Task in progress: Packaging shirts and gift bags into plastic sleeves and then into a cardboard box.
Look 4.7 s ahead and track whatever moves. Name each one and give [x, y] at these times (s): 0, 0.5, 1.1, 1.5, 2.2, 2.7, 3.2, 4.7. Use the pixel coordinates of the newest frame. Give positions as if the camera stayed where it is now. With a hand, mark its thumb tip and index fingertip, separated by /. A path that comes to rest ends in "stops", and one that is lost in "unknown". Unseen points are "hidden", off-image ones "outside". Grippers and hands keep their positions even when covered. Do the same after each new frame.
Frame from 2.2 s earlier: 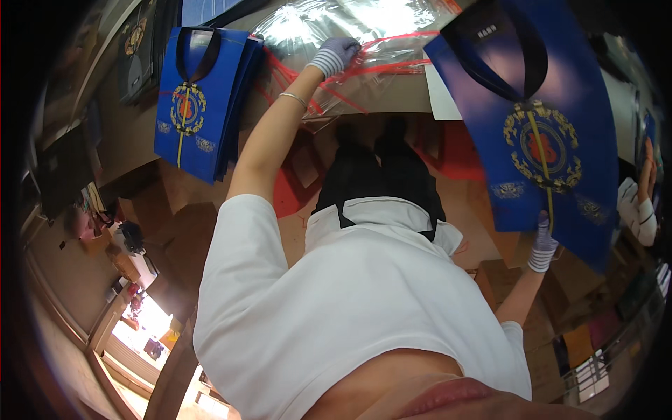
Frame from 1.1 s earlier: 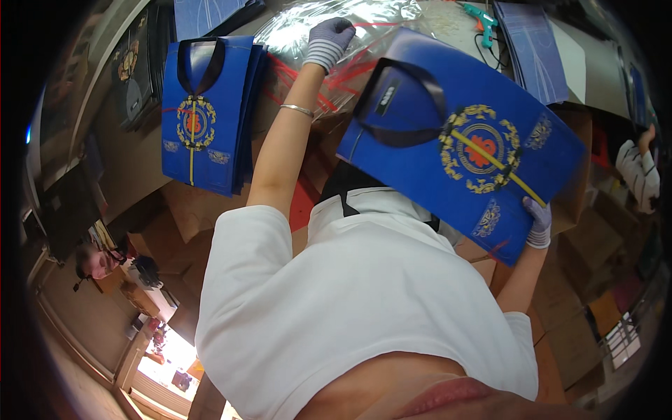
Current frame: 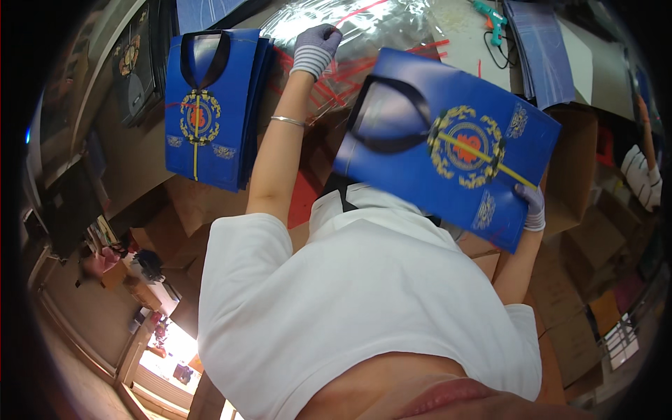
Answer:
blue paper shirt with gold emblem: [452, 144] [439, 139] [451, 103] [450, 102] [436, 88] [424, 84] [420, 82] [390, 31]
clear plastic sleeve with red strip: [346, 21] [358, 21] [351, 25] [356, 23] [407, 21] [405, 21] [411, 44] [387, 23]
light blue paper trousers: [542, 52] [542, 52] [542, 52] [542, 52] [542, 52] [542, 52] [542, 52] [550, 66]
left hand: [338, 34]/[336, 34] [347, 25]/[345, 21] [332, 61]/[325, 60] [331, 62]/[327, 59] [360, 47]/[359, 47] [352, 48]/[350, 47] [362, 90]/[362, 91] [409, 85]/[409, 79]
right hand: [519, 183]/[514, 169] [500, 177]/[497, 167] [492, 165]/[492, 153] [484, 168]/[483, 157] [481, 156]/[479, 161] [467, 23]/[470, 21] [484, 76]/[484, 74] [553, 106]/[546, 116]

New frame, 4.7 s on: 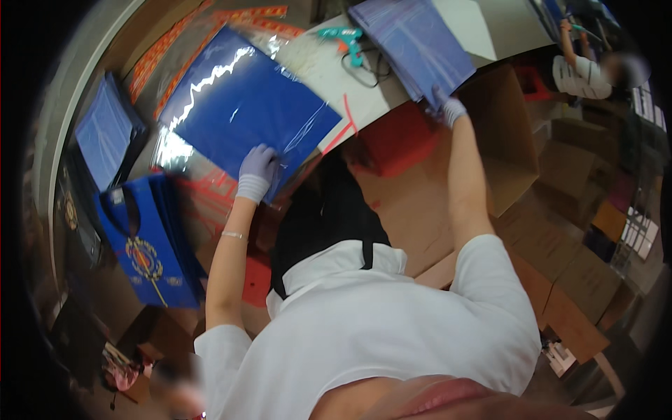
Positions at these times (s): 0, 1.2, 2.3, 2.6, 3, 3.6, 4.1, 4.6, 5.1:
blue paper shirt with gold emblem: [250, 108] [299, 125] [288, 126] [272, 143] [277, 128] [427, 199] [398, 155] [369, 200] [369, 200]
blue paper shirt with gold emblem: [142, 247] [142, 247] [142, 247] [142, 247] [142, 247] [142, 247] [147, 251] [219, 236] [395, 126]
clear plastic sleeve with red strip: [244, 103] [299, 125] [288, 126] [272, 143] [277, 128] [427, 199] [398, 155] [369, 200] [369, 200]
clear plastic sleeve with red strip: hidden hidden hidden hidden hidden [182, 223] [182, 223] [182, 223] [226, 120]
light blue paper trousers: [420, 47] [282, 124] [284, 115] [270, 127] [276, 113] [426, 206] hidden hidden hidden
left hand: [279, 158]/[276, 152] [276, 156]/[277, 150] [264, 201]/[276, 197] [228, 206]/[248, 188] [197, 199]/[206, 181] [202, 192]/[210, 178] [167, 230]/[147, 230] [161, 239]/[154, 234] [236, 141]/[234, 136]
right hand: [439, 88]/[439, 99] [325, 217]/[328, 216] [438, 204]/[442, 196] [325, 205]/[312, 204] [328, 78]/[330, 75] [468, 203]/[460, 189] [376, 158]/[379, 153] [231, 272]/[211, 229] [437, 194]/[445, 183]

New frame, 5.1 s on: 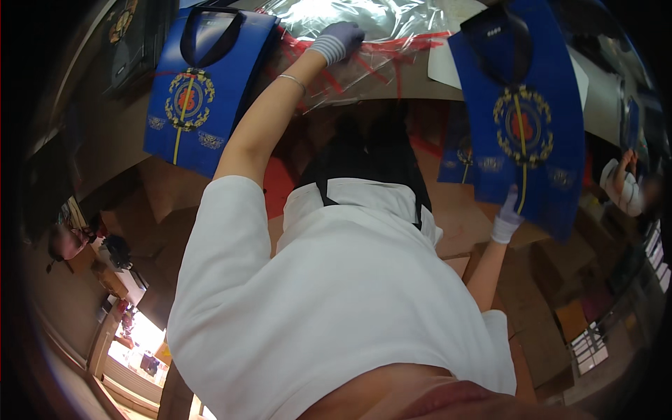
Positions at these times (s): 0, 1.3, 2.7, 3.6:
blue paper shirt with gold emblem: [522, 118] [445, 117] [455, 95] [427, 88]
clear plastic sleeve with red strip: [362, 21] [354, 25] [394, 32] [419, 30]
left hand: [358, 43]/[358, 39] [404, 36]/[401, 32] [368, 20]/[365, 19] [373, 31]/[358, 30]
right hand: [514, 188]/[522, 183] [485, 178]/[488, 168] [459, 155]/[459, 145] [475, 25]/[477, 24]

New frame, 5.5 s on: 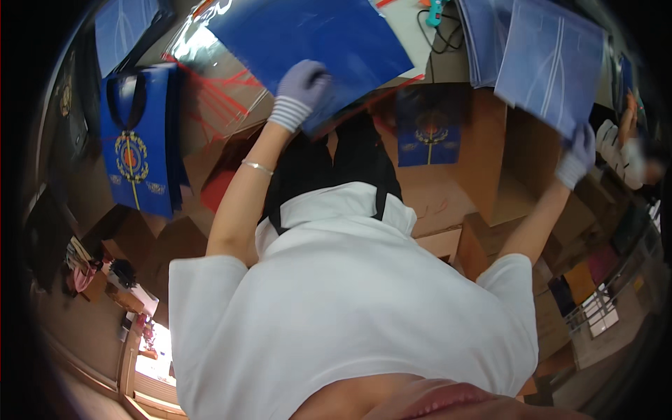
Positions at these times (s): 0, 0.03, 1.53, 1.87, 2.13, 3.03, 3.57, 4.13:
blue paper shirt with gold emblem: [315, 50] [317, 51] [332, 76] [325, 81] [327, 82] [322, 78] [316, 70] [307, 73]
clear plastic sleeve with red strip: [313, 48] [314, 49] [331, 76] [325, 81] [327, 82] [322, 78] [316, 70] [307, 73]
light blue paper trousers: [550, 69] [549, 78] [315, 81] [305, 78] [312, 77] [322, 80] [324, 71] [318, 73]
left hand: [334, 84]/[331, 78] [340, 86]/[336, 76] [282, 131]/[287, 128] [298, 131]/[303, 129] [293, 124]/[301, 125] [281, 112]/[289, 112] [283, 117]/[288, 111] [281, 122]/[283, 114]
right hand: [579, 125]/[582, 120] [580, 143]/[582, 137] [355, 107]/[355, 102] [326, 125]/[325, 120] [298, 134]/[296, 125] [316, 130]/[317, 117] [286, 129]/[294, 118] [276, 126]/[278, 114]

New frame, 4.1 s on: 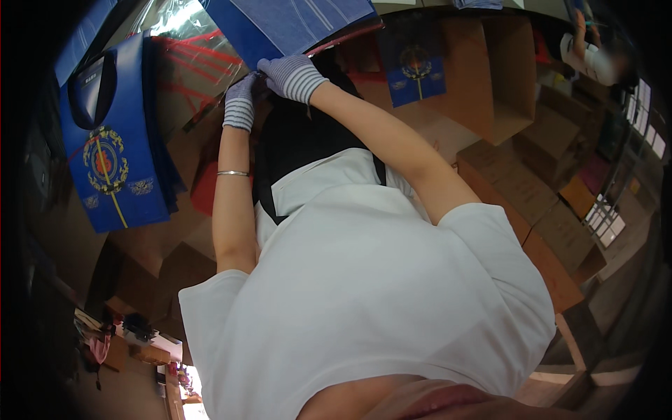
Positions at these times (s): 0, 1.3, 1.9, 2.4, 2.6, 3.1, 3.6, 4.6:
blue paper shirt with gold emblem: [289, 23] [293, 24] [437, 58] [421, 66] [417, 65] [433, 56] stops
blue paper shirt with gold emblem: [109, 145] [109, 145] [109, 145] [109, 145] [118, 142] [85, 152] outside [455, 5]
clear plastic sleeve with red strip: [289, 23] [293, 24] [428, 53] [421, 66] [417, 65] [433, 56] stops
light blue paper trousers: [302, 19] [295, 23] [464, 76] [422, 51] [417, 54] [433, 43] stops
left hand: [268, 84]/[267, 77] [191, 60]/[209, 41] [181, 68]/[210, 44] [215, 62]/[212, 56] [161, 86]/[137, 83] unknown
right hand: [270, 79]/[268, 67] [387, 0]/[380, 3] [521, 118]/[518, 102] [370, 45]/[370, 43] [367, 46]/[363, 43] [272, 121]/[237, 74] [469, 63]/[468, 50] [503, 73]/[499, 64]

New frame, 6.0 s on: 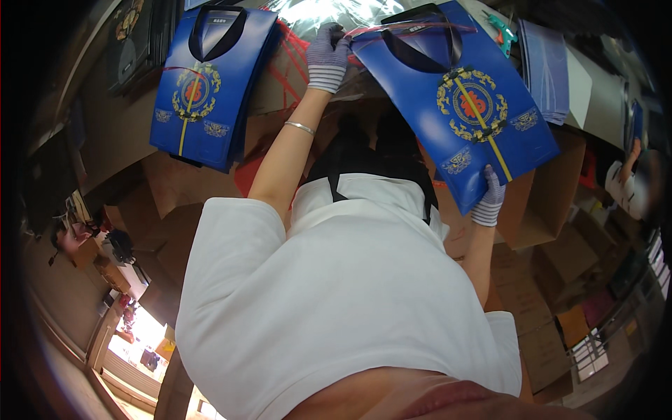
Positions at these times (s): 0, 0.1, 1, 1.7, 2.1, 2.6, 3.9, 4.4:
blue paper shirt with gold emblem: [462, 100] [465, 101] [431, 79] [424, 89] [439, 87] [407, 32] [426, 24] [409, 32]
clear plastic sleeve with red strip: [362, 19] [364, 19] [408, 21] [422, 85] [438, 86] [401, 29] [411, 25] [401, 35]
light blue paper trousers: [547, 68] [547, 68] [547, 68] [547, 68] [547, 68] [547, 68] [502, 140] [449, 116]
left hand: [347, 38]/[342, 34] [348, 39]/[345, 35] [357, 31]/[360, 35] [368, 157]/[363, 156] [354, 126]/[356, 128] [375, 94]/[378, 98] [449, 59]/[449, 58] [431, 69]/[431, 65]
right hand: [488, 166]/[489, 158] [488, 168]/[488, 159] [468, 20]/[478, 21] [463, 157]/[459, 158] [489, 155]/[485, 158] [432, 114]/[429, 105] [488, 194]/[492, 190] [453, 165]/[446, 163]

